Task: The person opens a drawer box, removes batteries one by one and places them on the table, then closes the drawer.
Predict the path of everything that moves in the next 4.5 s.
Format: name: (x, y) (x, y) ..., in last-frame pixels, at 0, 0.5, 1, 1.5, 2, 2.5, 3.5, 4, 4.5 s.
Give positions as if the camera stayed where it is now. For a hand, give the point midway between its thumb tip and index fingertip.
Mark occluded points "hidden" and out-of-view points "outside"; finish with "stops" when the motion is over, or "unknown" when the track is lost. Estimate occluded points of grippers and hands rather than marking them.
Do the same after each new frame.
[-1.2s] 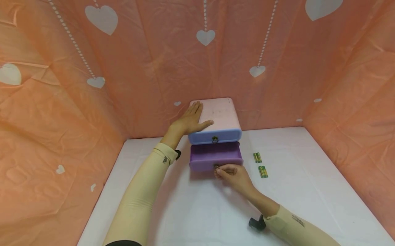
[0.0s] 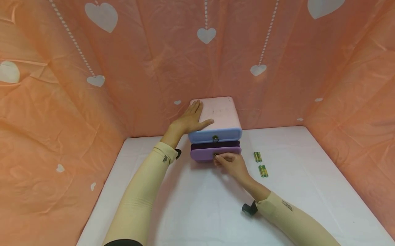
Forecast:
right hand: (213, 158) (213, 154) (213, 151) (213, 150) (213, 150) (215, 155) (217, 163) stops

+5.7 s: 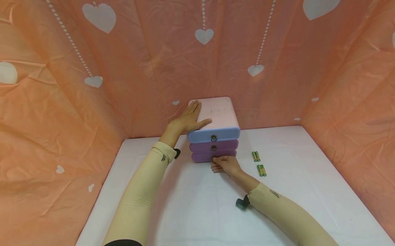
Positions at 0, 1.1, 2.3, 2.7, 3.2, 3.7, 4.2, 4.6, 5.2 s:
purple drawer with ring pull: (213, 156) (213, 157) (214, 159) (214, 159) (214, 160) (214, 162) (215, 164) (215, 166) (216, 168)
right hand: (210, 161) (211, 161) (213, 167) (213, 168) (213, 170) (214, 174) (215, 178) (216, 182) (216, 187)

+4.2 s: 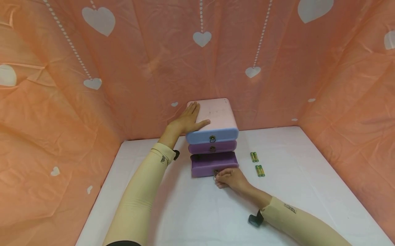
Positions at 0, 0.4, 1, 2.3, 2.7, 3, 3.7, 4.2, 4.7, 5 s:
purple drawer with ring pull: (214, 165) (214, 166) (215, 169) (215, 174) stops
right hand: (214, 179) (215, 183) (215, 188) (216, 199) (215, 201) (215, 202) (215, 204) (214, 203) (212, 196) (210, 191)

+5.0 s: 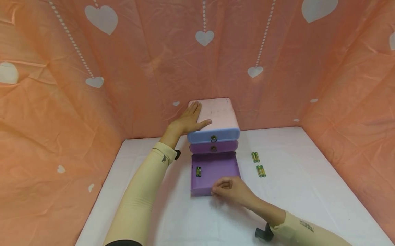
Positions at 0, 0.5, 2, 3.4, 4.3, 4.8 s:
right hand: (210, 190) (208, 179) (198, 172) stops

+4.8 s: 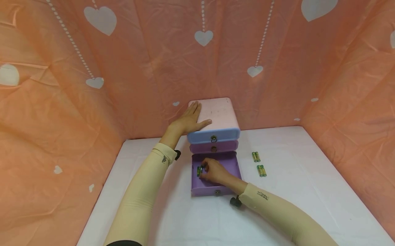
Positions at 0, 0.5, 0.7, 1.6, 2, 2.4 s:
green and yellow battery: (201, 171) (200, 168) (202, 168) (217, 169) (229, 169) (240, 170)
right hand: (198, 172) (197, 170) (199, 170) (214, 171) (226, 172) (237, 172)

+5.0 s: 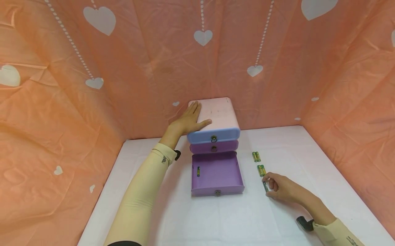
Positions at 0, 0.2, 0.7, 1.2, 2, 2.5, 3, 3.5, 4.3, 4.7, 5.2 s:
right hand: (262, 190) (262, 190) (262, 190) (256, 186) (232, 174) (219, 173) (210, 171) (203, 172) (196, 172) stops

